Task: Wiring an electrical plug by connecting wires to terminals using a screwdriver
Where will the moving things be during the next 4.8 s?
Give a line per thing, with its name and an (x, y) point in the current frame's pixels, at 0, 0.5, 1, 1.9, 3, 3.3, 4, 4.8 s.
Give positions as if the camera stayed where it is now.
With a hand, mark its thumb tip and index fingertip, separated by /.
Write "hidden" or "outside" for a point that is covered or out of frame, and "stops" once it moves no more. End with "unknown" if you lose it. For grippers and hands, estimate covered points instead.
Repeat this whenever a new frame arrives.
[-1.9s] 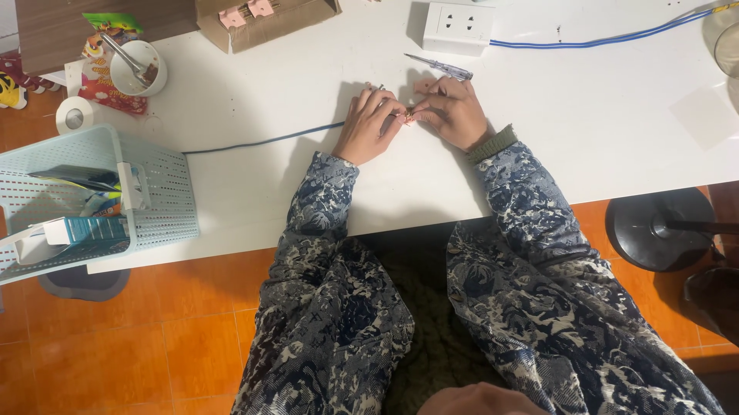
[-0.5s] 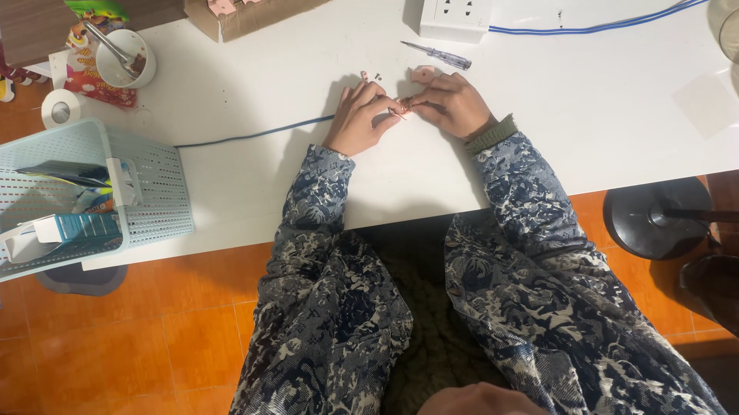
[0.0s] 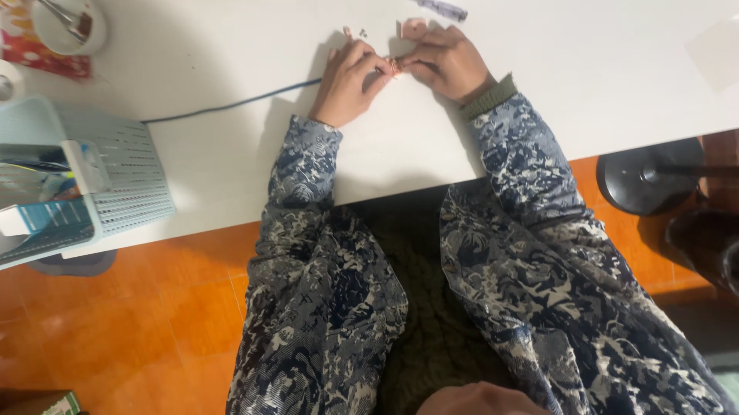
left hand: (391, 79)/(385, 72) (389, 69)/(385, 67) (389, 69)/(384, 67) (387, 74)/(385, 63) (380, 73)/(388, 60) stops

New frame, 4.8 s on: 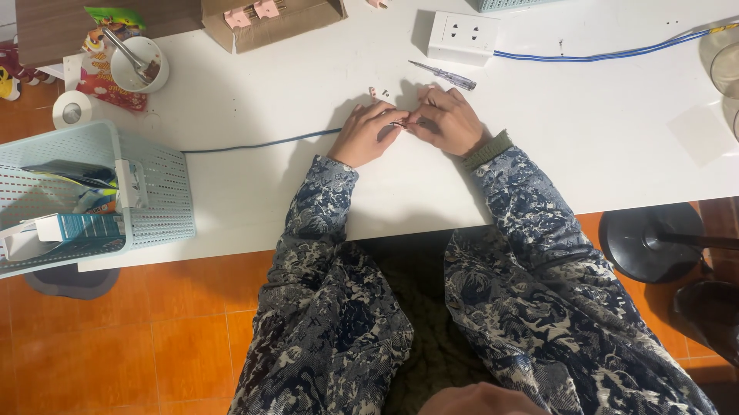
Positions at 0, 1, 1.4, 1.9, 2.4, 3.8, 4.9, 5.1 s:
clear tester screwdriver: (445, 75) (445, 75) (445, 75) (445, 75) (437, 76) (432, 89) (411, 111) (416, 110)
small pink cord clamp: (372, 91) (372, 91) (372, 91) (369, 91) (367, 92) (396, 120) hidden hidden
left hand: (397, 131)/(408, 115) (398, 130)/(408, 115) (398, 130)/(408, 115) (395, 122)/(385, 91) (372, 102)/(370, 84) (413, 132)/(406, 118) (413, 132)/(403, 121) (412, 131)/(398, 124)
right hand: (408, 127)/(413, 120) (409, 126)/(413, 119) (407, 126)/(416, 118) (426, 99)/(429, 89) (453, 87)/(458, 66) (437, 86)/(434, 80) (424, 105)/(410, 88) (413, 107)/(415, 96)

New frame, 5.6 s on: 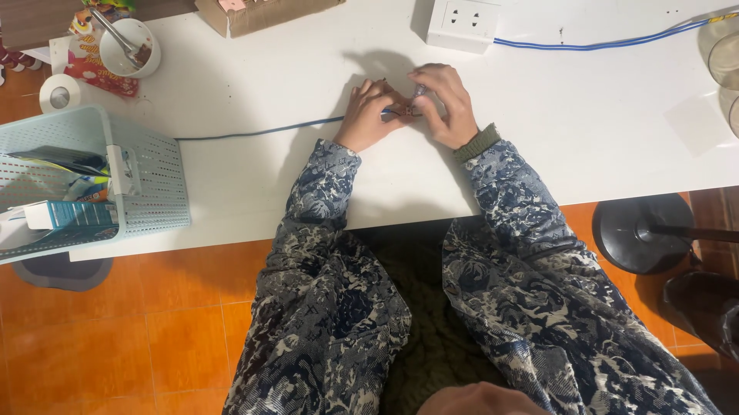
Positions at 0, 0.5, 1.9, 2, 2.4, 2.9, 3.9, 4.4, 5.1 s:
pink plug body with prongs: (404, 112) (405, 111) (401, 114) (400, 113) (401, 114) (376, 79) (371, 70) (385, 91) (386, 90)
pink plug cover: hidden hidden (402, 110) (402, 111) (402, 112) (376, 78) (371, 70) (385, 90) (386, 90)
clear tester screwdriver: (419, 92) (421, 90) (441, 98) (441, 97) (441, 97) (443, 92) (422, 81) (417, 84) (413, 84)
blue plug cable: (269, 130) (268, 131) (268, 132) (267, 131) (266, 131) (263, 124) stops
left hand: (410, 119)/(400, 112) (410, 121)/(397, 114) (393, 125)/(389, 107) (393, 124)/(389, 107) (392, 122)/(389, 107) (370, 79)/(374, 67) (360, 73)/(370, 61) (379, 88)/(387, 80) (389, 91)/(394, 75)
right hand: (420, 97)/(412, 79) (417, 93)/(415, 78) (404, 120)/(410, 102) (404, 121)/(410, 104) (405, 124)/(412, 106) (403, 101)/(408, 86) (394, 96)/(400, 91) (389, 89)/(388, 81) (389, 87)/(399, 55)

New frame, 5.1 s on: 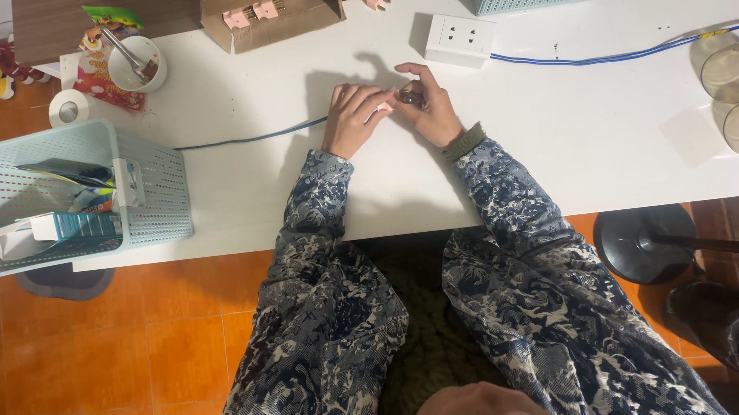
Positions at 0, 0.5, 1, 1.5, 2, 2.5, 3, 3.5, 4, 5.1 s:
pink plug body with prongs: (386, 104) (372, 73) (360, 67) (373, 73) (380, 78) (382, 79) (381, 81) (379, 82) (362, 70) (371, 71)
pink plug cover: (386, 104) (372, 73) (360, 67) (373, 73) (380, 78) (382, 79) (381, 81) (379, 82) (362, 70) (371, 71)
clear tester screwdriver: (411, 98) (435, 97) (414, 91) (417, 88) (417, 91) (419, 89) (418, 89) (430, 68) (418, 76) (410, 89)
blue plug cable: (263, 135) (266, 140) (258, 147) (262, 148) (261, 146) (263, 147) (261, 148) (261, 148) (261, 153) (268, 151)
left hand: (388, 105)/(393, 90) (366, 87)/(365, 67) (361, 81)/(356, 69) (370, 85)/(365, 75) (379, 90)/(377, 81) (379, 88)/(383, 81) (379, 90)/(385, 85) (370, 85)/(376, 80) (354, 75)/(359, 70) (370, 84)/(367, 75)
right hand: (389, 101)/(397, 71) (415, 97)/(411, 80) (388, 95)/(387, 86) (399, 89)/(391, 85) (402, 91)/(392, 86) (400, 88)/(395, 85) (397, 88)/(397, 87) (419, 64)/(414, 56) (416, 85)/(423, 79) (409, 90)/(407, 81)

